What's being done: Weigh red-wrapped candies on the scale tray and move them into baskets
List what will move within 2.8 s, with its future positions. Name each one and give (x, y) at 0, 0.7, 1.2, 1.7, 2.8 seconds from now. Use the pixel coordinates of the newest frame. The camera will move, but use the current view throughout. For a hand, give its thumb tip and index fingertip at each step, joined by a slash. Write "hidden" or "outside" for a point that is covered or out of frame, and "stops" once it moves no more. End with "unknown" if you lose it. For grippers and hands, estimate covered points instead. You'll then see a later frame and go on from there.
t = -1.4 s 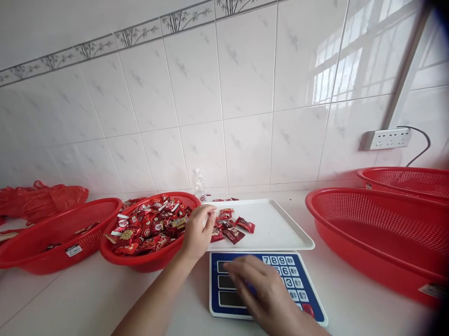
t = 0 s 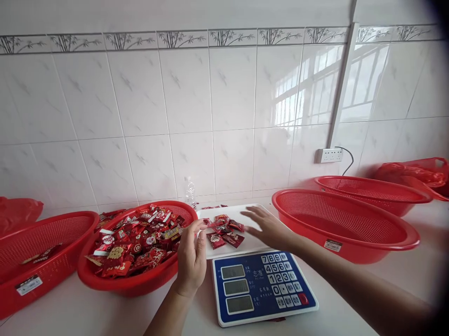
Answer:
small red candy packet: (236, 225) (227, 221) (298, 206) hidden hidden
dark red candy packet: (233, 239) (233, 239) (233, 239) hidden (246, 240)
right hand: (244, 226)/(241, 213) (225, 222)/(224, 220) (292, 205)/(292, 206) (214, 253)/(209, 238) (223, 222)/(232, 228)

